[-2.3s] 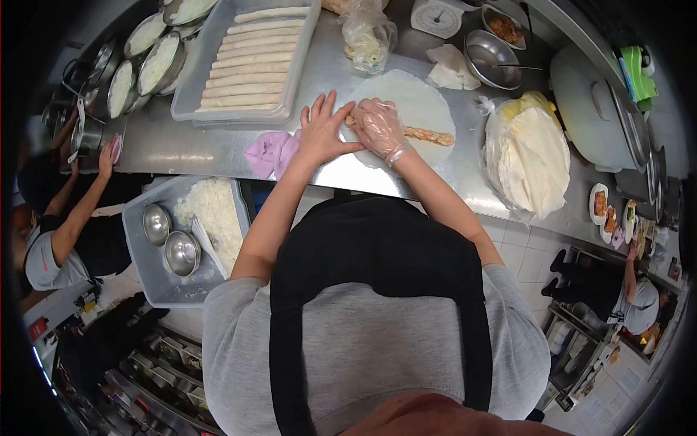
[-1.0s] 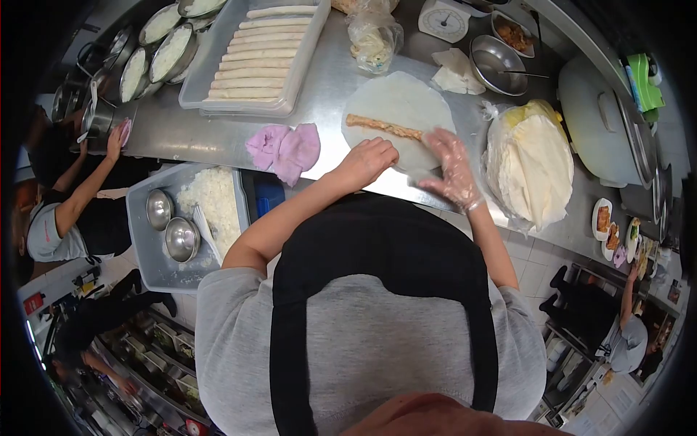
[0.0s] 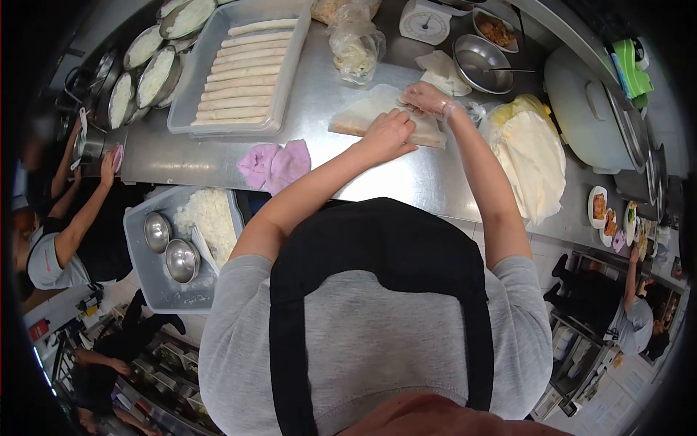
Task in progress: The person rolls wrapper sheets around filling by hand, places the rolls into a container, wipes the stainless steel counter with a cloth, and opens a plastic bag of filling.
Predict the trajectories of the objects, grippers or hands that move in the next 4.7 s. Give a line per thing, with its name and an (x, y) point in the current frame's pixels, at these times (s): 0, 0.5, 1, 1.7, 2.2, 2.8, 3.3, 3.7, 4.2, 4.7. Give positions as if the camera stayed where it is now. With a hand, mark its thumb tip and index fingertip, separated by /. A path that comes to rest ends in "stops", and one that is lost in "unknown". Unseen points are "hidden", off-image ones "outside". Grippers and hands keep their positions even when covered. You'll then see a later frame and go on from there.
left hand: (409, 147)/(410, 131) (431, 155)/(433, 138) (411, 150)/(408, 135) (351, 143)/(351, 128) (353, 144)/(350, 129) (380, 150)/(375, 134) (397, 152)/(392, 135) (424, 155)/(419, 139) (432, 158)/(427, 143) (437, 161)/(437, 138)
right hand: (400, 98)/(406, 106) (396, 100)/(406, 106) (375, 91)/(383, 99) (367, 96)/(385, 100) stops

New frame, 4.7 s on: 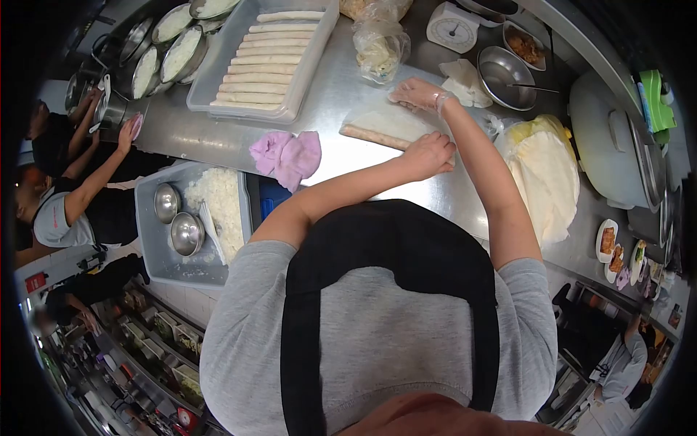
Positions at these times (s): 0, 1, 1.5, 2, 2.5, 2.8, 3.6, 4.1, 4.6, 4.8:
left hand: (448, 170)/(451, 147) (384, 150)/(378, 136) (368, 150)/(367, 139) (381, 144)/(394, 132) (405, 156)/(415, 123) (408, 148)/(415, 121) (404, 168)/(415, 138) (410, 181)/(417, 146) stops
right hand: (387, 97)/(401, 104) (414, 156)/(419, 143) (439, 167)/(449, 153) (446, 148)/(449, 147) (441, 138)/(443, 131) (431, 137)/(430, 129) (466, 109)/(467, 101) (493, 78)/(500, 80) (425, 135)/(438, 125) (430, 139)/(440, 127)

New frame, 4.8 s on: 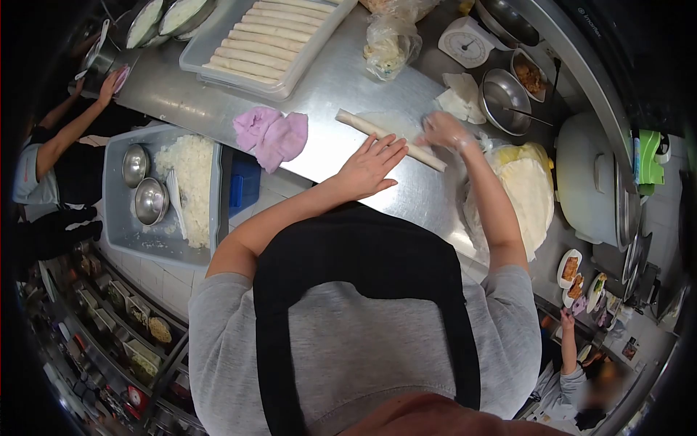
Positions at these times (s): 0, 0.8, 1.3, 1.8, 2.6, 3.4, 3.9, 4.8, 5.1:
right hand: (418, 144)/(430, 134) (401, 133)/(412, 116) (424, 152)/(443, 144) (373, 115)/(395, 105) (499, 98)/(515, 99) (376, 119)/(395, 110) (387, 119)/(409, 111) (394, 116)/(418, 112) (430, 103)/(446, 107)

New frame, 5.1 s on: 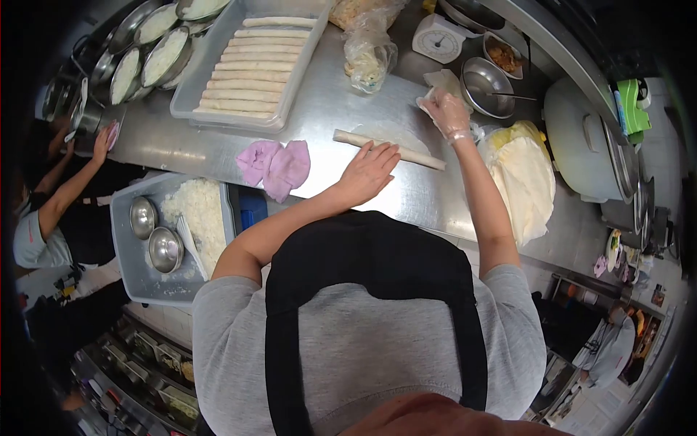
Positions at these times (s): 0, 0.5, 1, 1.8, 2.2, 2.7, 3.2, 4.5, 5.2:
spring roll wrapper with filling: (390, 148) (394, 135) (392, 133) (429, 119) (430, 122) (419, 114) (422, 114) (385, 121) (375, 116)
left hand: (389, 178)/(398, 154) (383, 147)/(397, 135) (385, 137)/(395, 128) (450, 139)/(447, 123) (467, 114)/(473, 107) (459, 103)/(461, 100) (470, 104)/(463, 108) (438, 96)/(412, 98) (419, 99)/(420, 94)
right hand: (415, 105)/(431, 106) (411, 141)/(412, 139) (407, 137)/(406, 133) (475, 152)/(479, 142) (459, 123)/(465, 100) (470, 115)/(478, 93) (496, 124)/(475, 92) (419, 103)/(411, 81) (413, 108)/(409, 90)

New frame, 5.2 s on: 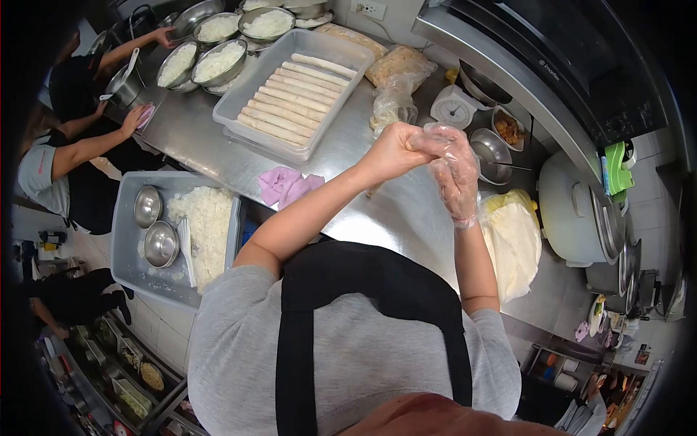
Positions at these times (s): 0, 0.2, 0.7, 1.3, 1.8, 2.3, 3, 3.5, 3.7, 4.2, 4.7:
spring roll wrapper with filling: (394, 163) (393, 164) (397, 164) (404, 164) (406, 153) (417, 170) (415, 162) (410, 165) (414, 157) (409, 162) (407, 161)
left hand: (431, 156)/(432, 152) (434, 159)/(436, 157) (438, 158)/(431, 157) (442, 159)/(438, 157) (366, 87)/(401, 88) (446, 163)/(444, 165) (450, 151)/(451, 149) (454, 161)/(451, 164) (450, 150)/(454, 139) (455, 147)/(438, 151) (453, 154)/(452, 155)
right hand: (426, 161)/(425, 146) (417, 162)/(417, 147) (442, 156)/(427, 136) (435, 166)/(431, 147) (433, 193)/(422, 180) (440, 159)/(433, 142) (425, 155)/(433, 137) (429, 160)/(433, 146) (452, 148)/(451, 134) (445, 168)/(449, 148) (437, 160)/(433, 143)

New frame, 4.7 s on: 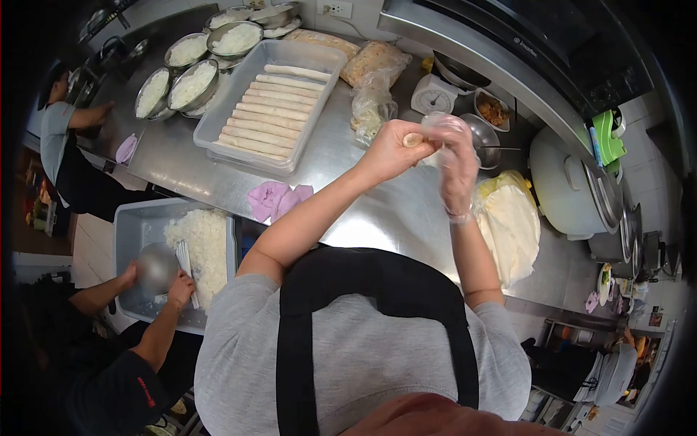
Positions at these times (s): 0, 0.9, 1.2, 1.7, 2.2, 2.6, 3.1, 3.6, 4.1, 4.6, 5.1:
spring roll wrapper with filling: (390, 161) (371, 168) (345, 175) (351, 112) (287, 56) (302, 73) (297, 73) (297, 73) hidden hidden hidden
left hand: (435, 149)/(435, 149) (411, 153)/(413, 155) (388, 154)/(390, 157) (318, 201)/(345, 165) (303, 159)/(304, 140) (236, 164)/(242, 141) (264, 177)/(275, 158) (395, 262)/(405, 243) outside outside outside
right hand: (419, 158)/(413, 141) (405, 160)/(389, 139) (368, 161)/(355, 137) (347, 140)/(339, 123) (289, 63)/(289, 57) (300, 65)/(300, 57) (366, 117)/(369, 111) (494, 323)/(491, 323) (429, 400)/(427, 403) (416, 382)/(411, 384) (434, 348)/(431, 351)

